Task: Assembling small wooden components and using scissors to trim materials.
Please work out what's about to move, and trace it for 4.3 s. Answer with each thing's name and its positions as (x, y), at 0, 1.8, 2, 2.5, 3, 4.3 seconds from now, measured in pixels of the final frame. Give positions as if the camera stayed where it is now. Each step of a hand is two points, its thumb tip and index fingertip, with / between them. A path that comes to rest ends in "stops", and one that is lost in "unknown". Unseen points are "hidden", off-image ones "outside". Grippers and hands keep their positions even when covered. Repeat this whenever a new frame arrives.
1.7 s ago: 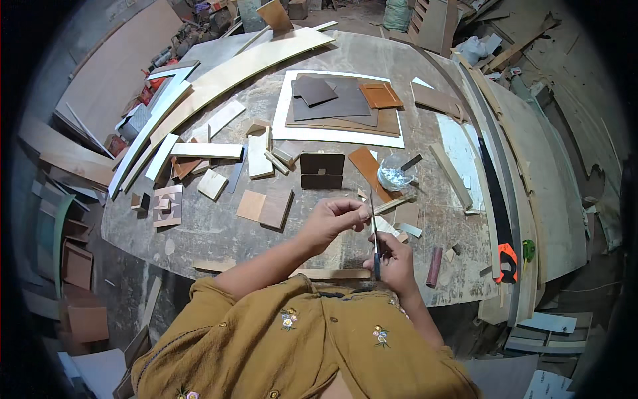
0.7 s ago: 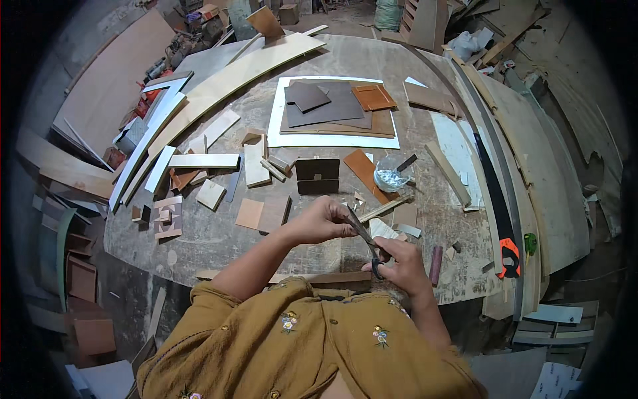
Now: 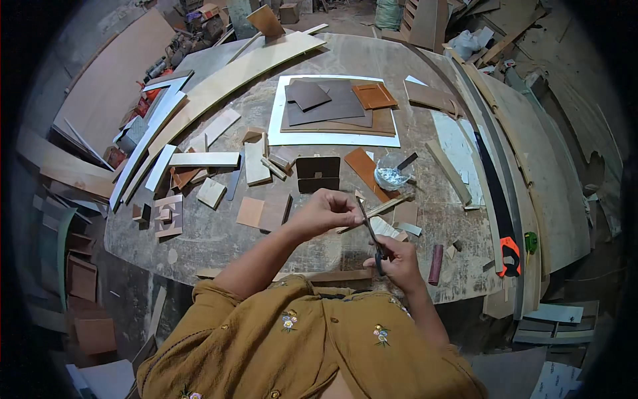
dark-handled metal scissors: (374, 239) (371, 221) (370, 221) (368, 223) (377, 228) (373, 235)
tiny light wood veneer piece: (360, 216) (357, 200) (357, 200) (361, 202) (362, 200) (351, 210)
left hand: (361, 220)/(358, 221) (358, 205)/(357, 209) (358, 205)/(357, 210) (360, 207)/(358, 209) (356, 202)/(360, 202) (355, 223)/(356, 219)
right hand: (370, 261)/(373, 241) (355, 247)/(370, 223) (355, 247)/(371, 222) (352, 248)/(367, 227) (360, 249)/(374, 232) (360, 257)/(370, 233)

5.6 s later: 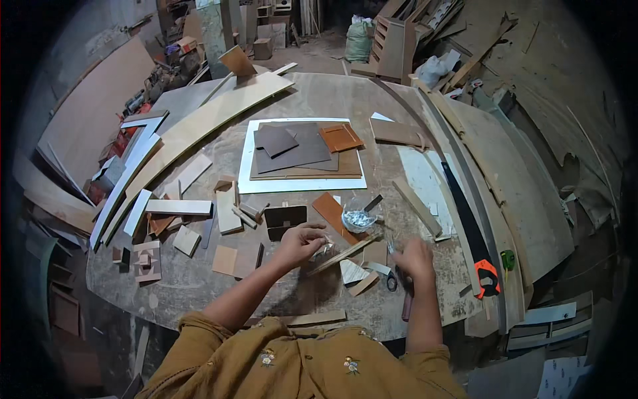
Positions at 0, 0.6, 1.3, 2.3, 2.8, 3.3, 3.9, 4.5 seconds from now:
left hand: (322, 240)/(323, 238) (341, 231)/(345, 225) (342, 229)/(347, 225) (341, 229)/(336, 231) (341, 231)/(337, 232) (340, 233)/(337, 232) (341, 230)/(342, 225) (337, 223)/(337, 220)
right hand: (397, 250)/(406, 242) (375, 201)/(384, 194) (352, 225)/(351, 215) (357, 221)/(359, 218) (358, 226)/(364, 217) (353, 221)/(357, 217) (363, 218)/(360, 216) (355, 224)/(353, 212)

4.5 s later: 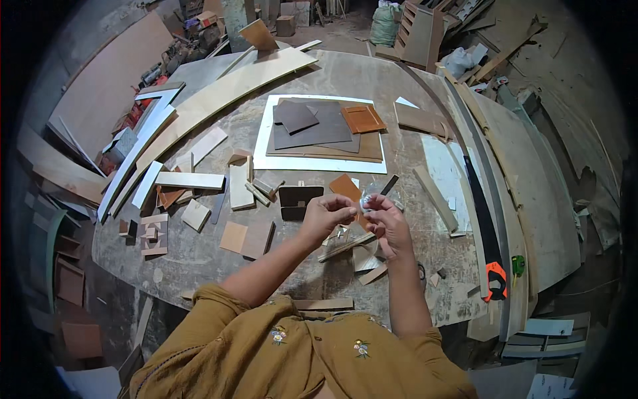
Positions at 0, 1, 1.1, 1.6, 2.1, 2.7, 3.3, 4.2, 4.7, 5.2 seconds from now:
dark brown wooden stand: (297, 202) (306, 202) (308, 200) (316, 209) (317, 209) (321, 216) (323, 214) (324, 212) (321, 222) (327, 193)
tiny light wood veneer piece: (359, 210) hidden hidden hidden hidden hidden (325, 215) (325, 213) (322, 221) (328, 193)
left hand: (353, 210)/(353, 207) (293, 195)/(294, 192) (295, 193)/(298, 191) (301, 192)/(306, 198) (304, 193)/(309, 197) (309, 196)/(314, 199) (312, 197)/(318, 197) (312, 197)/(317, 196) (315, 201)/(322, 201) (305, 192)/(311, 185)
right hand: (371, 213)/(370, 199) (331, 233)/(334, 209) (333, 230)/(338, 204) (347, 227)/(324, 205) (344, 229)/(321, 208) (351, 220)/(331, 192) (336, 210)/(336, 168) (333, 215)/(341, 176) (333, 222)/(317, 191) (340, 212)/(359, 169)

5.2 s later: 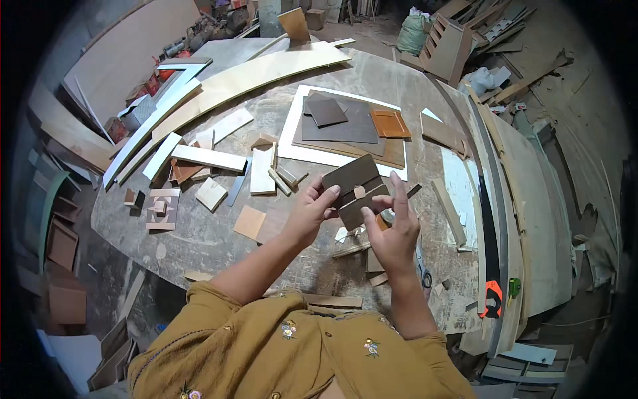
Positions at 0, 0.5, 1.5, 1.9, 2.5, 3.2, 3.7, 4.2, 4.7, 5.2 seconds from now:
dark brown wooden stand: (357, 192) (360, 192) (354, 198) (352, 203) (347, 205) (355, 208) (359, 213) (358, 212) (355, 212) (347, 216)
tiny light wood veneer piece: (359, 192) (366, 195) (354, 200) (350, 202) (346, 205) (355, 208) (358, 214) (357, 213) (354, 212) (347, 217)
left hand: (337, 187)/(342, 182) (342, 195)/(344, 188) (335, 186)/(341, 181) (347, 203)/(342, 187) (345, 206)/(339, 189) (349, 212)/(344, 190) (356, 216)/(351, 194) (356, 214)/(350, 195) (346, 207)/(346, 194) (344, 216)/(341, 202)
right hand: (369, 212)/(396, 174) (366, 202)/(395, 167) (390, 195)/(420, 162) (384, 214)/(406, 179) (376, 221)/(400, 183) (367, 218)/(404, 182) (363, 214)/(403, 181) (362, 213)/(404, 178) (372, 211)/(398, 182) (352, 220)/(381, 190)

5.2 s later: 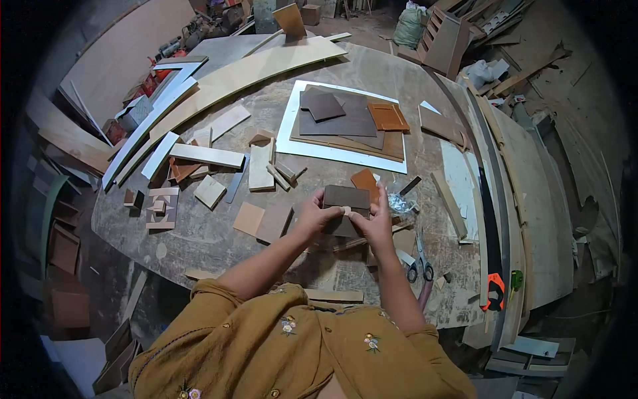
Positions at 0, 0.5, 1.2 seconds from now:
dark brown wooden stand: (346, 209) (347, 207) (328, 207)
left hand: (343, 210)/(340, 196) (325, 193)/(336, 192) (332, 206)/(332, 195)
right hand: (352, 214)/(380, 183) (357, 214)/(381, 180) (366, 220)/(373, 180)

